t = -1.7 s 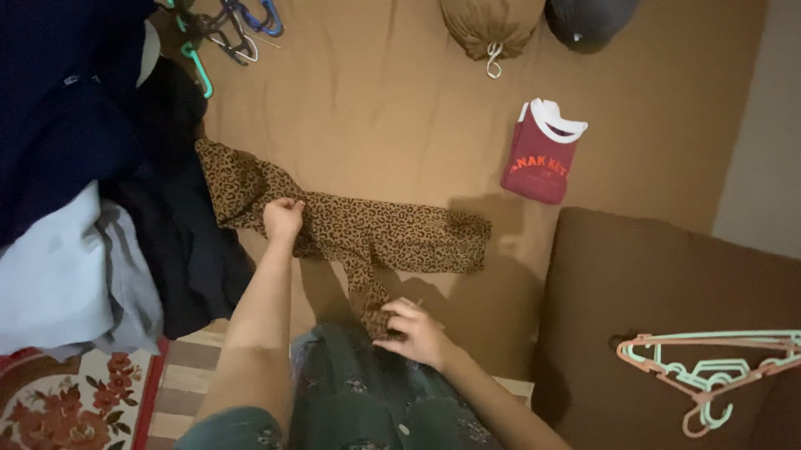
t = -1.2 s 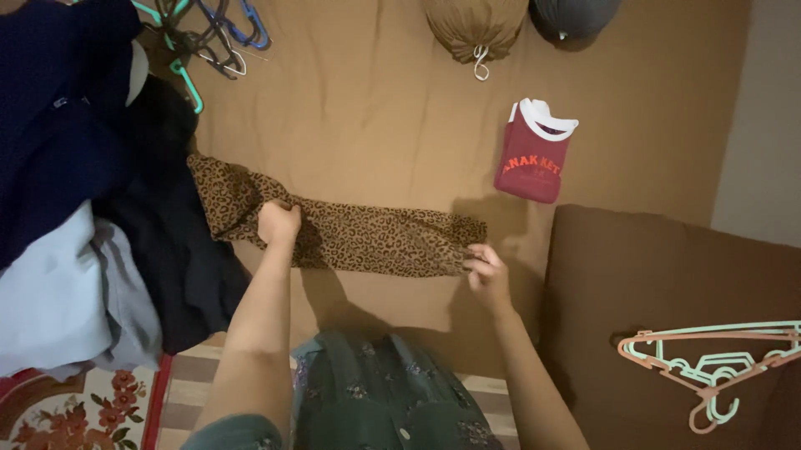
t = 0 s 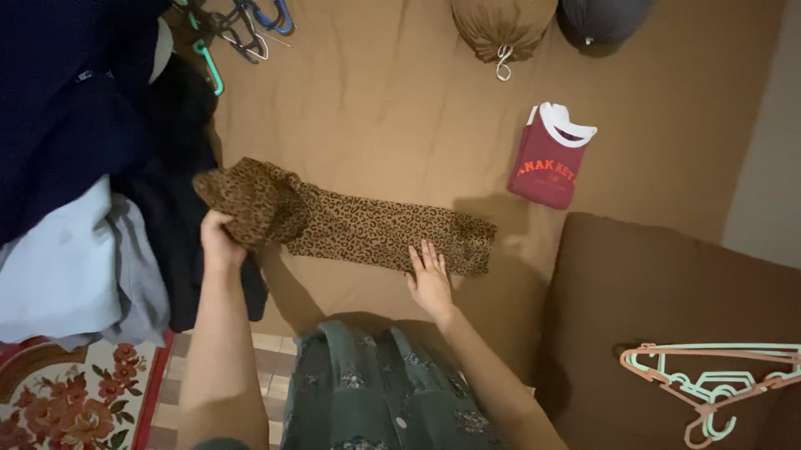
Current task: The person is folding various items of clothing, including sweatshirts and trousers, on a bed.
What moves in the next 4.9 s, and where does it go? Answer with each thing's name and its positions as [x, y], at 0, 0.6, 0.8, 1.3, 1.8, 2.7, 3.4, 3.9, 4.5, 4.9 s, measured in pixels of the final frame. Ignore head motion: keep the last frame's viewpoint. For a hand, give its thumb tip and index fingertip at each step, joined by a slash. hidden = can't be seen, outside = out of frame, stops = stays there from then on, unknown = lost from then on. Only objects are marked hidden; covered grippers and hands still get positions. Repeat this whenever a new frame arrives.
leopard-print garment: [344, 226] [387, 228] [388, 223] [406, 224] [452, 228] [597, 142] [606, 122] [595, 126] stops
left hand: [229, 213]/[234, 196] [322, 228]/[322, 224] [324, 234]/[328, 228] [343, 226]/[338, 205] [403, 222]/[403, 213] [580, 156]/[560, 118] [588, 131]/[607, 104] [561, 127]/[567, 102] [370, 191]/[361, 169] [204, 173]/[191, 164]
right hand: [408, 277]/[412, 247] [353, 238]/[373, 227] [348, 234]/[374, 205] [355, 266]/[378, 227] [438, 245]/[433, 252] [623, 155]/[613, 157] [564, 151]/[595, 147] [531, 160]/[557, 140] [518, 235]/[535, 219] [356, 196]/[353, 182]

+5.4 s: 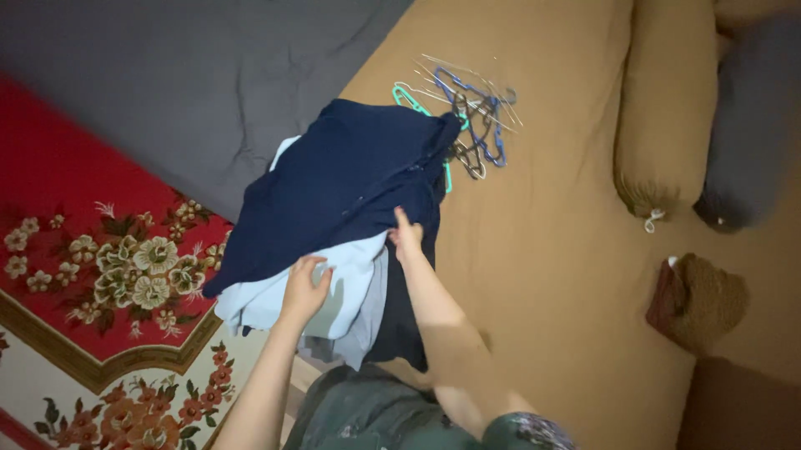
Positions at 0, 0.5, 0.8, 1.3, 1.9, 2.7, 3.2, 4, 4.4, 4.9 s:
navy long-sleeved top: [335, 185] [353, 218] [414, 258] [463, 351] [684, 328] [639, 371] outside [563, 354] [538, 324] [538, 324]
left hand: [328, 272]/[322, 262] [301, 231]/[301, 222] [421, 202]/[422, 175] [506, 296]/[504, 298] [780, 183]/[781, 172] [736, 197]/[741, 180] outside [505, 220]/[524, 226] [478, 245]/[489, 243] [635, 334]/[619, 300]
right hand: [392, 212]/[394, 219] [428, 227]/[428, 212] [549, 326]/[556, 298] [634, 447]/[634, 433] outside outside outside [431, 365]/[439, 355] [486, 360]/[492, 346] [686, 349]/[696, 354]

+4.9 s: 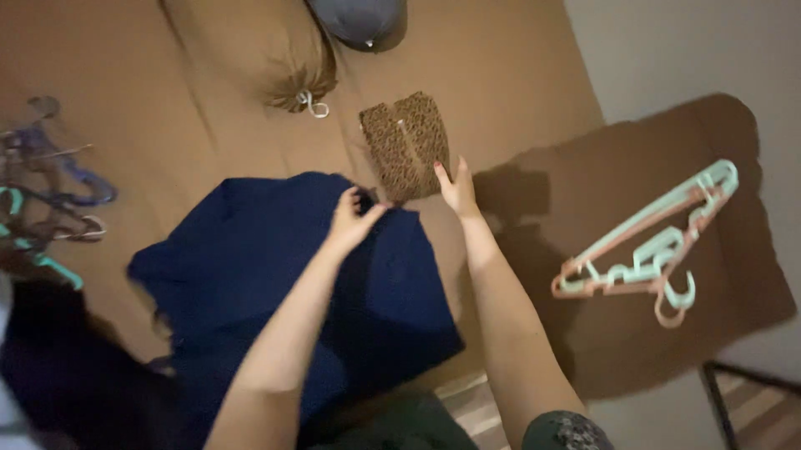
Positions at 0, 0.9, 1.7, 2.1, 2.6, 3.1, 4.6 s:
navy long-sleeved top: [294, 294] [294, 294] [256, 318] [263, 320] [286, 318] [279, 327] [281, 337]
left hand: [383, 208]/[355, 189] [393, 202]/[375, 184] [142, 279]/[105, 276] [93, 291]/[99, 289] [271, 360]/[267, 357] outside outside
right hand: [436, 168]/[458, 155] [431, 142]/[456, 138] [293, 125]/[299, 112] [351, 215]/[351, 204] [391, 307]/[394, 289] [432, 339]/[450, 338] [455, 357]/[442, 345]

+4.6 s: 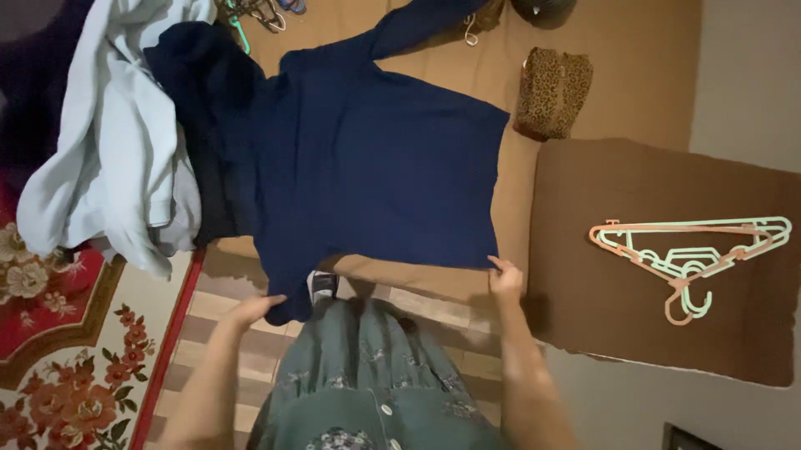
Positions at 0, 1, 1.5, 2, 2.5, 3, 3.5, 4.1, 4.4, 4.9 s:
navy long-sleeved top: [376, 169] [386, 132] [376, 137] [371, 177] [356, 160] [357, 152] [374, 165] [380, 167] [387, 174] [378, 157]
left hand: [287, 300]/[284, 300] [267, 175]/[249, 163] [233, 147]/[225, 139] [228, 198]/[224, 196] [224, 208]/[224, 206] [269, 162]/[288, 176] [264, 174]/[275, 178] [265, 187]/[285, 189] [268, 191]/[287, 188] [286, 178]/[280, 169]
right hand: [494, 269]/[489, 255] [491, 216]/[494, 219] [494, 234]/[493, 236] [464, 242]/[469, 236] [348, 168]/[357, 173] [464, 73]/[465, 73] [510, 103]/[535, 115] [516, 36]/[527, 48] [513, 31]/[516, 33] [436, 76]/[448, 55]

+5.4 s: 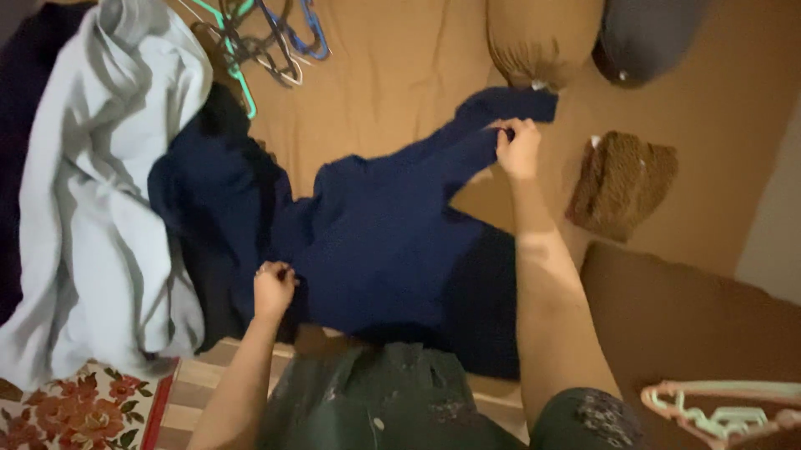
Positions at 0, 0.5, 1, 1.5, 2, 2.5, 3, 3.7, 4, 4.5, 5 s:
navy long-sleeved top: [394, 256] [412, 269] [400, 260] [403, 265] [407, 264] [400, 281] [396, 270] [393, 280] [391, 281] [384, 300] [383, 304]
left hand: [290, 270]/[286, 267] [285, 265]/[286, 262] [284, 258]/[281, 262] [277, 270]/[278, 270] [235, 275]/[223, 271] [287, 217]/[287, 201] [290, 189]/[283, 175] [319, 171]/[322, 159] [307, 165]/[306, 165] [274, 234]/[271, 230] [266, 260]/[274, 256]
right hand: [502, 130]/[504, 126] [548, 319]/[546, 323] [491, 335]/[499, 337] [503, 352]/[508, 356] [506, 350]/[515, 343] [455, 326]/[468, 302] [479, 293]/[482, 287] [516, 276]/[522, 270] [527, 288]/[526, 279] [509, 344]/[506, 337] [483, 359]/[490, 337]

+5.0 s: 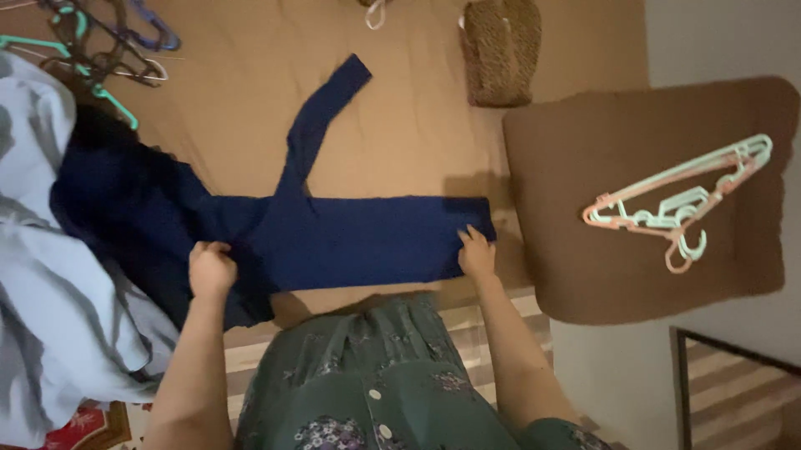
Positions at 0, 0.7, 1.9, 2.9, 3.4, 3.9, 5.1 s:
navy long-sleeved top: [350, 241] [349, 236] [338, 269] [328, 270] [341, 246] [348, 231] [351, 233]
left hand: [221, 253]/[228, 246] [278, 248]/[269, 233] [317, 327]/[332, 345] [276, 289]/[288, 291] [282, 267]/[282, 253] [253, 239]/[254, 232] [249, 238]/[242, 222]
right hand: [464, 246]/[462, 225] [332, 107]/[330, 108] [362, 401]/[349, 389] [386, 330]/[402, 328] [466, 240]/[475, 237] [464, 215]/[472, 216] [480, 229]/[492, 215]

